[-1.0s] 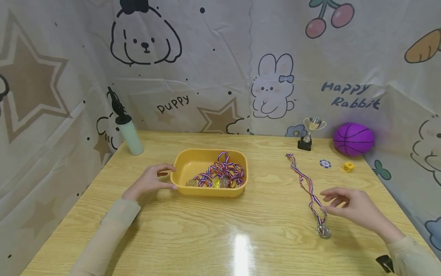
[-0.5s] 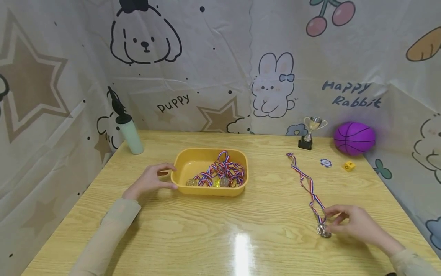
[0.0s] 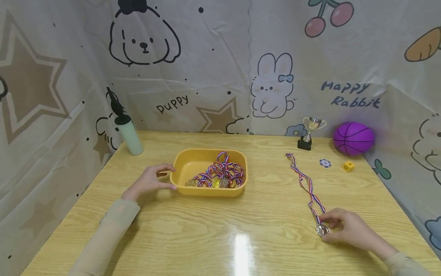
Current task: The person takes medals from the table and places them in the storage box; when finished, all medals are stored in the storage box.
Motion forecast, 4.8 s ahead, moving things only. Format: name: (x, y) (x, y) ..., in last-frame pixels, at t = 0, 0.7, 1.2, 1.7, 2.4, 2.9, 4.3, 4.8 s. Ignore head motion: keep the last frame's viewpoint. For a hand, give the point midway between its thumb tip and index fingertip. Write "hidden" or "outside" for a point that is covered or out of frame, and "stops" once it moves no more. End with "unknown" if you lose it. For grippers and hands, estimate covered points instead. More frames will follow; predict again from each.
silver medal with striped ribbon: (322, 229) (321, 228) (320, 224) (318, 201) (300, 166) (279, 149) (210, 126) (207, 151)
right hand: (316, 226) (315, 227) (314, 222) (313, 199) (298, 165) (278, 149) (210, 128) (205, 150)

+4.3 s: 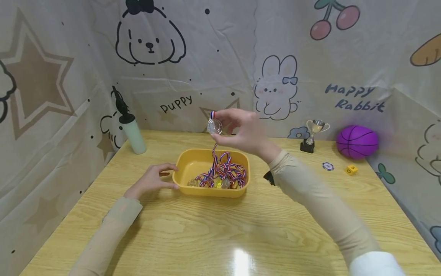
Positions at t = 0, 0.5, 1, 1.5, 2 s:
silver medal with striped ribbon: (214, 126) (211, 151) (211, 169) (213, 176) hidden
right hand: (214, 128) (209, 150) (210, 168) (212, 176) unknown

